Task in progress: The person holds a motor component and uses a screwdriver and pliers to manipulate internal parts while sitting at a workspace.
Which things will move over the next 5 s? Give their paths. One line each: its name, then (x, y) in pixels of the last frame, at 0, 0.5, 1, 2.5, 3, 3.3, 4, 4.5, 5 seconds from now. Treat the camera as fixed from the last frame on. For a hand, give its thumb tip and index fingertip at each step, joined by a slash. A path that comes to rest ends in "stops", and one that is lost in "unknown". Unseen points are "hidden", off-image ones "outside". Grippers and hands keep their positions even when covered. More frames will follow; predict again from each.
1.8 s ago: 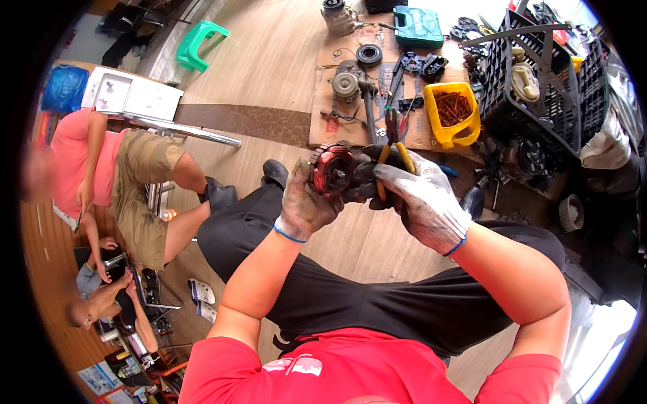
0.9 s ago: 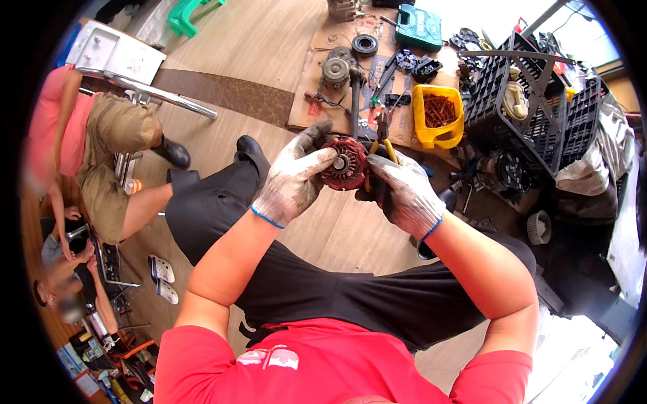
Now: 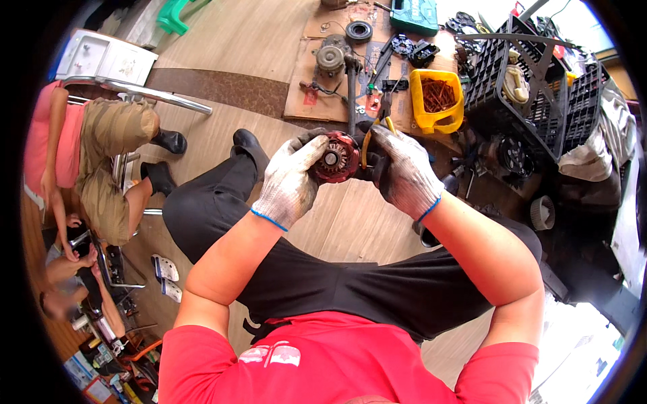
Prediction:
red motor armature with copper windings: (336, 158) (334, 157) (315, 142) (319, 142) (313, 140) (314, 141) (315, 141) (323, 146) (320, 176)
yellow-handled pliers: (382, 121) (381, 118) (356, 145) (354, 143) (365, 123) (359, 139) (353, 145) (384, 132) (406, 125)
left hand: (317, 137)/(332, 132) (313, 136)/(328, 131) (299, 131)/(307, 119) (308, 134)/(310, 120) (292, 131)/(296, 115) (298, 133)/(298, 117) (306, 134)/(304, 118) (307, 135)/(311, 116) (303, 126)/(336, 128)
right hand: (375, 128)/(367, 127) (371, 126)/(366, 129) (376, 153)/(382, 139) (378, 145)/(385, 144) (377, 135)/(387, 127) (374, 148)/(385, 137) (366, 154)/(380, 146) (382, 142)/(404, 136) (421, 137)/(431, 113)

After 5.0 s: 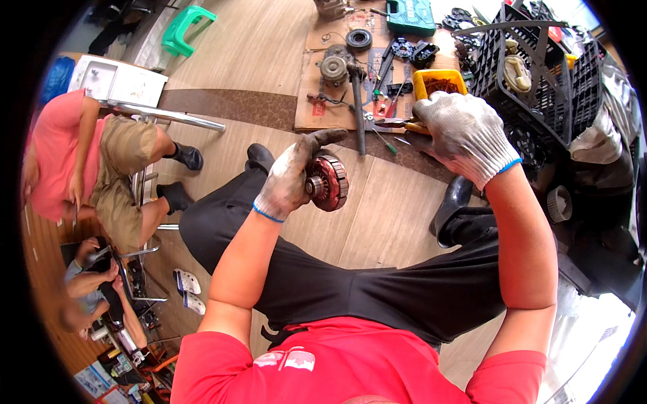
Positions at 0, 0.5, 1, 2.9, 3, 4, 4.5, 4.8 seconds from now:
red motor armature with copper windings: (327, 182) (302, 165) (319, 177) (333, 132) (333, 125) (326, 151) (292, 129) (276, 141)
yellow-handled pliers: (406, 125) (447, 104) hidden hidden hidden hidden hidden hidden
left hand: (305, 135)/(339, 135) (285, 125)/(306, 127) (304, 142)/(317, 140) (281, 114)/(301, 101) (285, 116)/(304, 102) (305, 121)/(323, 122) (259, 107)/(286, 111) (241, 114)/(280, 118)
right hand: (422, 135)/(429, 111) (442, 122)/(452, 115) (438, 135)/(445, 139) (333, 139)/(332, 131) (337, 132)/(334, 122) (344, 162)/(333, 127) (347, 180)/(349, 178) (380, 135)/(377, 130)

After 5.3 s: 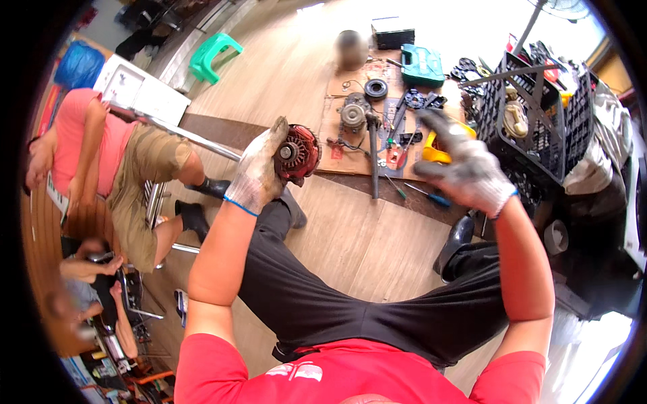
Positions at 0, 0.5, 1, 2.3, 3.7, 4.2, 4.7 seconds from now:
red motor armature with copper windings: (297, 154) (342, 172) (335, 163) (315, 163) (248, 131) (306, 150) (282, 140)
left hand: (281, 121)/(296, 133) (340, 137)/(348, 148) (332, 131)/(336, 141) (296, 130)/(316, 143) (210, 122)/(248, 114) (272, 121)/(299, 125) (251, 119)/(276, 119)
right hand: (417, 166)/(424, 115) (369, 172)/(359, 157) (393, 158)/(380, 150) (385, 151)/(382, 119) (419, 187)/(415, 179) (386, 154)/(388, 122) (562, 88)/(516, 62)

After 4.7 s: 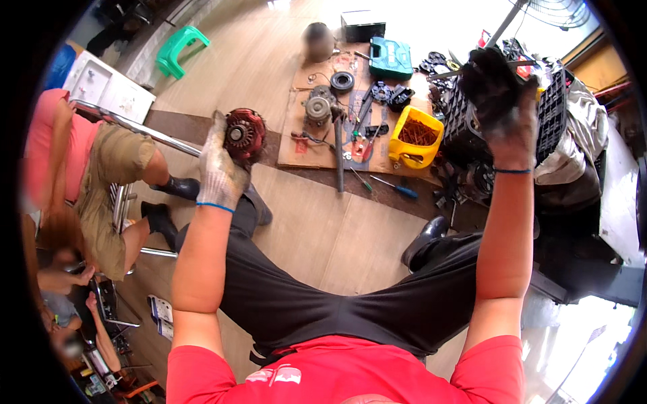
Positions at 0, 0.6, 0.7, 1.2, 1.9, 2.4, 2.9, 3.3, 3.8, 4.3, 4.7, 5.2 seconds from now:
red motor armature with copper windings: (244, 134) (300, 150) (312, 152) (310, 171) (205, 115) (252, 123) (218, 119) (266, 129) (285, 133) (286, 145) (284, 128) (212, 112)
left hand: (212, 114)/(237, 114) (275, 119)/(294, 124) (287, 119)/(311, 127) (300, 134)/(310, 145) (168, 115)/(207, 95) (222, 106)/(241, 103) (199, 104)/(216, 98) (256, 101)/(269, 108) (269, 100)/(295, 113) (277, 114)/(292, 121) (273, 103)/(288, 109) (175, 110)/(215, 91)
right hand: (537, 81)/(490, 55) (338, 173)/(345, 113) (328, 178)/(331, 134) (361, 137)/(359, 127) (397, 154)/(397, 147) (400, 137)/(410, 120) (497, 83)/(504, 93) (361, 103)/(390, 58) (310, 177)/(302, 160) (345, 142)/(333, 123) (359, 163)/(356, 151) (367, 151)/(369, 141)

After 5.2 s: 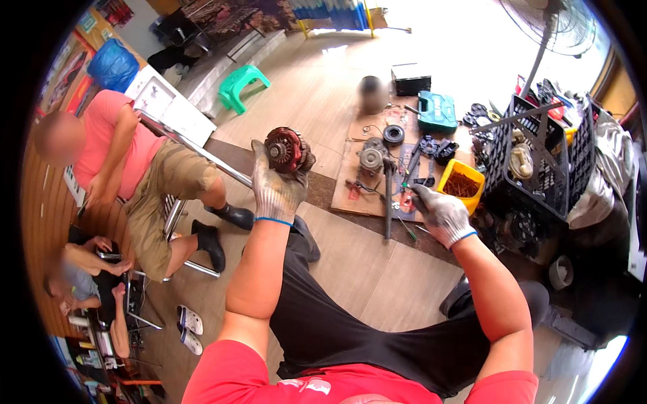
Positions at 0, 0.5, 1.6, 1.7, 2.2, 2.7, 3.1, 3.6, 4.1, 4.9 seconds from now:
red motor armature with copper windings: (284, 150) (283, 159) (342, 183) (329, 170) (246, 151) (260, 150) (331, 171) (316, 158) (250, 150) (344, 183)
left hand: (251, 143)/(288, 133) (252, 146)/(281, 143) (329, 159)/(334, 167) (308, 150)/(322, 155) (217, 151)/(239, 139) (230, 143)/(250, 136) (301, 148)/(320, 151) (283, 138)/(306, 138) (219, 142)/(247, 133) (314, 155)/(349, 164)
right hand: (414, 199)/(416, 190) (436, 228)/(430, 209) (407, 180)/(403, 169) (400, 196)/(398, 187) (443, 210)/(442, 208) (468, 187)/(476, 166) (384, 193)/(392, 164) (391, 183)/(390, 177) (450, 201)/(449, 184) (372, 206)/(364, 203)

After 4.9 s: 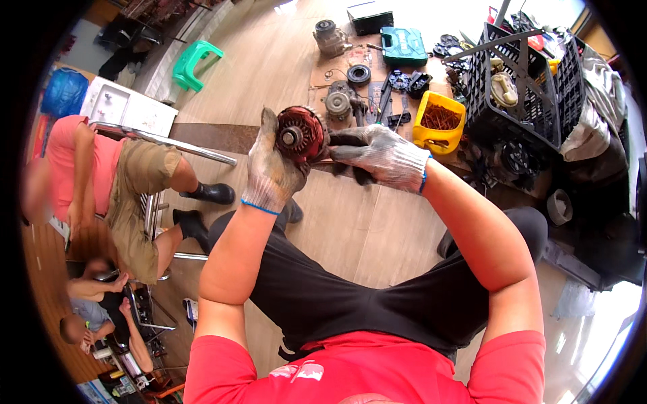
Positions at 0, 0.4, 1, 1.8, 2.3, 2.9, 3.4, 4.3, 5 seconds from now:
red motor armature with copper windings: (299, 134) (314, 147) (232, 119) (279, 130) (310, 149) (258, 125) (265, 138) (228, 122) (210, 131)
left hand: (259, 111)/(301, 112) (290, 116)/(304, 124) (195, 125)/(229, 103) (236, 109)/(279, 107) (279, 119)/(301, 124) (218, 119)/(253, 107) (224, 118)/(253, 117) (192, 118)/(222, 104) (179, 133)/(199, 117)
right hand: (333, 154)/(326, 152) (370, 108)/(367, 99) (379, 155)/(368, 143) (343, 154)/(348, 112) (363, 113)/(356, 102) (371, 142)/(382, 143) (400, 161)/(394, 137) (399, 120)/(395, 107) (517, 148)/(518, 133)

